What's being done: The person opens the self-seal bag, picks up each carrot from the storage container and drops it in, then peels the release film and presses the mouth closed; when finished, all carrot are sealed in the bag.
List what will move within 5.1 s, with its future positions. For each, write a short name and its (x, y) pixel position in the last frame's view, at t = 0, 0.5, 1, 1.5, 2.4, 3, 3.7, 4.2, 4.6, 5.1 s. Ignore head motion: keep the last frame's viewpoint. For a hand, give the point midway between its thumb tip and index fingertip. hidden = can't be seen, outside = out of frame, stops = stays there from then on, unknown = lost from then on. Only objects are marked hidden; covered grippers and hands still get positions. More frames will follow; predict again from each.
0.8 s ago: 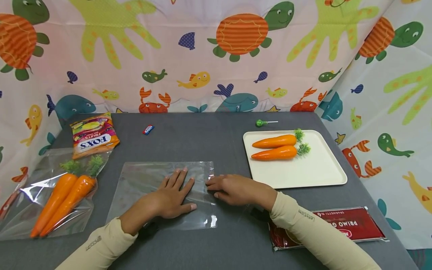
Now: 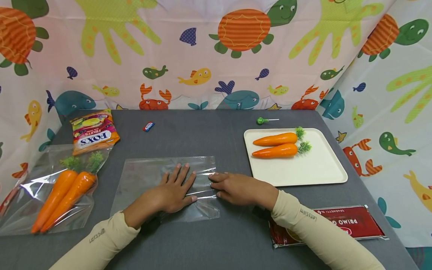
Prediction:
clear self-seal plastic bag: (167, 190) (169, 192) (171, 186) (170, 186) (170, 188) (174, 187) stops
left hand: (198, 184) (197, 184) (197, 184) (195, 184) (190, 178) (186, 173) (188, 173) (188, 172) stops
right hand: (215, 189) (217, 189) (218, 188) (218, 189) (218, 188) (222, 186) (246, 161) (268, 149) (288, 144) (294, 146)

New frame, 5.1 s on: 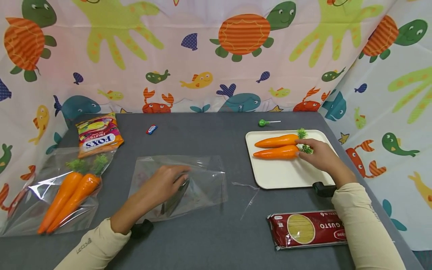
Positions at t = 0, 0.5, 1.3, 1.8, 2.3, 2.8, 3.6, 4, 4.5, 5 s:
orange toy carrot with green leaves: (280, 153) (279, 151) (278, 152) (269, 156) (257, 166) (245, 177) (224, 186) (217, 188) (209, 193) (203, 200)
right hand: (296, 148) (293, 151) (290, 153) (282, 156) (271, 164) (260, 172) (239, 181) (231, 181) (224, 187) (219, 194)

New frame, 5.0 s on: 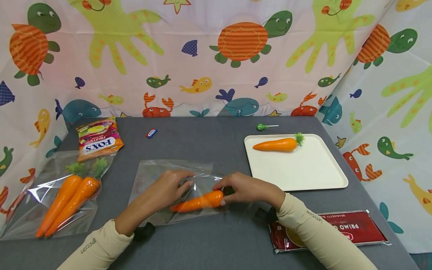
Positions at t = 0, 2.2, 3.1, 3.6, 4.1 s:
right hand: (218, 196) (276, 147) (285, 140) (285, 147) (285, 148)

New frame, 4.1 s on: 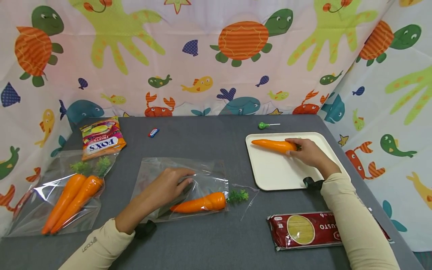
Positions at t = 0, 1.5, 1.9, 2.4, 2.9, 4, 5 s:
orange toy carrot with green leaves: (277, 146) (260, 157) (255, 159) (245, 177) (233, 183) (216, 184) (207, 187)
right hand: (286, 147) (270, 158) (267, 160) (256, 175) (243, 180) (226, 182) (220, 183)

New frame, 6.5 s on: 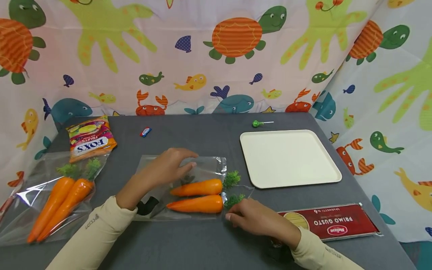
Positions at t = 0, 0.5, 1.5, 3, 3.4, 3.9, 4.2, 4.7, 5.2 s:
clear self-seal plastic bag: (179, 187) (180, 187) (184, 187) (202, 175) (208, 165) (213, 162) (212, 160) stops
orange toy carrot with green leaves: (201, 205) (201, 205) (199, 203) (227, 180) (232, 169) stops
orange toy carrot with green leaves: (201, 188) (201, 188) (200, 184) (208, 174) (211, 168) (206, 174) (201, 181) stops
left hand: (199, 162) (210, 155) (201, 156) (188, 142) (187, 138) (181, 135) (179, 135) (181, 138) (184, 138)
right hand: (227, 219) (227, 214) (230, 206) (251, 157) (257, 149) (262, 138) (264, 134) (260, 136) (251, 148)

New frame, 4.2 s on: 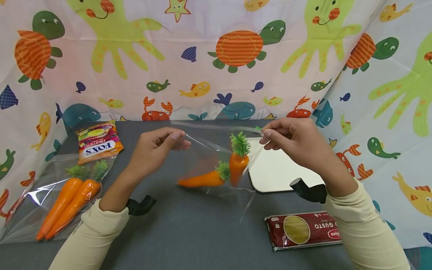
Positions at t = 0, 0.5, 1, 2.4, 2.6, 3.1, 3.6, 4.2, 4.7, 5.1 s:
orange toy carrot with green leaves: (238, 165) (236, 166) (237, 167) (245, 164) (246, 166) (245, 170) (244, 172) (244, 172) (240, 173) (235, 172)
orange toy carrot with green leaves: (206, 179) (204, 179) (204, 179) (217, 180) (215, 181) (214, 185) (213, 187) (212, 188) (209, 190) (200, 188)
right hand: (264, 136) (261, 139) (252, 150) (262, 136) (263, 137) (260, 141) (257, 143) (262, 150) (259, 147) (257, 150)

